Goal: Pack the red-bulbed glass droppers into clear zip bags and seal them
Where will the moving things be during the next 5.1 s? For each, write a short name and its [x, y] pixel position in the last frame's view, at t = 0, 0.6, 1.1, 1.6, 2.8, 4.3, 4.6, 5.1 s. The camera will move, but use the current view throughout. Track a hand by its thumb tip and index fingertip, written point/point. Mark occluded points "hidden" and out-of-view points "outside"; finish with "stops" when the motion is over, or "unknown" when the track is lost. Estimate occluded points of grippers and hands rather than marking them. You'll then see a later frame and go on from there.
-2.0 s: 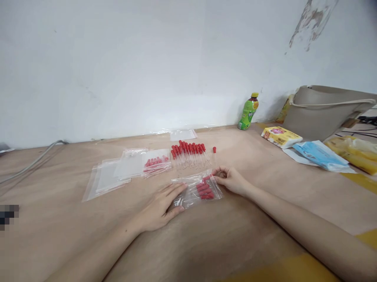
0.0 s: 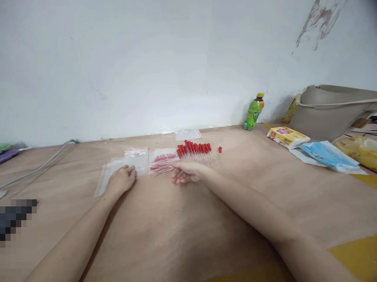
clear zip bag: [136, 161] [195, 183] [204, 193] [203, 192] [199, 188] [202, 186] stops
red-bulbed glass dropper: [220, 155] [221, 153] [227, 164] [219, 175] [210, 187] [209, 188] [209, 191] [209, 193]
left hand: [134, 170]/[136, 171] [172, 183]/[183, 182] [191, 208]/[199, 193] [191, 208]/[199, 190] [191, 206]/[204, 196] [191, 206]/[197, 192] [191, 206]/[196, 192] [191, 206]/[193, 200]
right hand: [166, 161]/[173, 173] [217, 150]/[222, 149] [226, 154]/[228, 147] [225, 168]/[228, 165] [222, 188]/[220, 183] [217, 176]/[223, 179] [219, 176]/[222, 178] [218, 185]/[221, 183]

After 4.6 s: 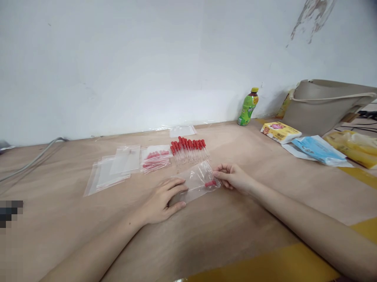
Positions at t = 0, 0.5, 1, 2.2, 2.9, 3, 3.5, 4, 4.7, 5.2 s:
red-bulbed glass dropper: hidden hidden hidden [214, 147] [214, 174] [212, 178] [204, 183] [198, 188] stops
red-bulbed glass dropper: hidden hidden hidden hidden hidden hidden hidden hidden [206, 150] [226, 159]
left hand: [185, 203]/[189, 189] [184, 203]/[187, 197] [182, 199]/[192, 191] [184, 201]/[192, 190] [184, 201]/[190, 183] [184, 201]/[190, 182] unknown
right hand: [213, 172]/[216, 175] [212, 181]/[214, 179] [215, 167]/[216, 168] [214, 146]/[218, 136] [221, 168]/[223, 166] [220, 175]/[221, 172] [216, 180]/[214, 177] [212, 182]/[212, 184] [205, 151]/[209, 143] [222, 160]/[230, 148]

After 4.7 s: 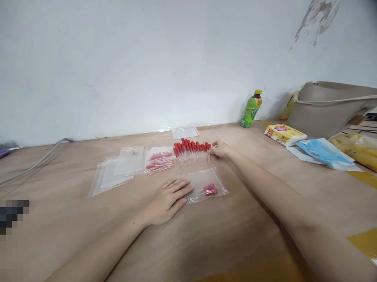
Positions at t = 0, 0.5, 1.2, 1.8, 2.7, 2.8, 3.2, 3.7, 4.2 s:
red-bulbed glass dropper: [209, 152] [230, 161] [213, 175] [200, 185] stops
red-bulbed glass dropper: hidden [210, 153] [210, 153] [210, 153] [214, 149] [219, 146] [229, 162] [212, 176] [199, 181]
right hand: [208, 152]/[211, 145] [226, 162]/[233, 150] [224, 168]/[221, 167] [214, 180]/[211, 178] [212, 141]/[214, 145] [220, 138]/[220, 143] [233, 155]/[237, 153] [222, 175]/[219, 173] [210, 176]/[211, 177]

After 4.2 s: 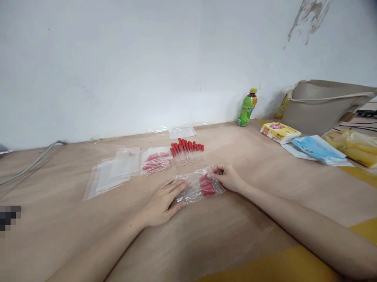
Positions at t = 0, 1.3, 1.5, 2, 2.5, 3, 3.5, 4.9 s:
clear zip bag: [197, 185] [198, 185] [198, 185] [198, 185] [198, 185] [198, 185] [198, 185] [213, 148]
red-bulbed glass dropper: hidden [222, 148] [228, 159] [222, 163] [205, 176] [197, 179] hidden hidden
left hand: [184, 203]/[190, 183] [185, 203]/[190, 185] [185, 203]/[191, 188] [185, 202]/[191, 187] [184, 202]/[190, 182] [184, 202]/[191, 183] [184, 203]/[191, 184] [115, 164]/[119, 161]
right hand: [208, 175]/[208, 176] [223, 142]/[223, 143] [231, 151]/[235, 149] [222, 159]/[228, 157] [213, 175]/[213, 171] [207, 172]/[209, 172] [206, 170]/[207, 167] [221, 149]/[228, 146]

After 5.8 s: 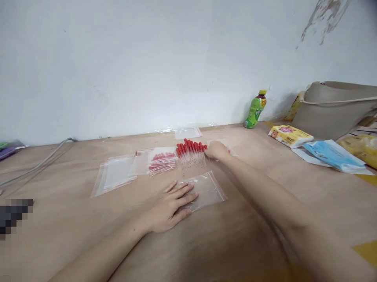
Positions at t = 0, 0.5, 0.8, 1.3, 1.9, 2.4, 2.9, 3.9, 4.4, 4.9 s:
red-bulbed glass dropper: [206, 153] [222, 155] [227, 165] [214, 176] [213, 187] [207, 190] [206, 192] [205, 196] stops
left hand: [190, 212]/[200, 195] [188, 208]/[196, 195] [188, 209]/[196, 196] [190, 208]/[195, 186] [190, 208]/[197, 193] [190, 211]/[197, 194] [191, 210]/[197, 193] [189, 209]/[195, 195] [186, 200]/[195, 192] [187, 202]/[195, 191]
right hand: [204, 152]/[207, 154] [219, 150]/[222, 146] [226, 162]/[233, 154] [222, 173]/[220, 170] [220, 186]/[218, 185] [214, 185]/[217, 184] [215, 182]/[220, 191] [219, 184]/[219, 174] [200, 154]/[202, 153] [202, 149]/[204, 145]

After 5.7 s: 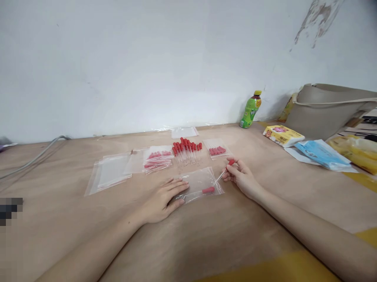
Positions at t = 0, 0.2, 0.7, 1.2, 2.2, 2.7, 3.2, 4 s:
red-bulbed glass dropper: [225, 170] [227, 170] [212, 185] [200, 191] stops
red-bulbed glass dropper: hidden hidden hidden hidden [198, 152] [230, 159] [221, 174] [202, 186]
right hand: [227, 165]/[228, 160] [227, 166]/[231, 162] [220, 184]/[220, 182] [216, 182]/[214, 181] [194, 150]/[196, 150] [228, 156]/[232, 143] [228, 167]/[230, 164] [215, 185]/[213, 184]

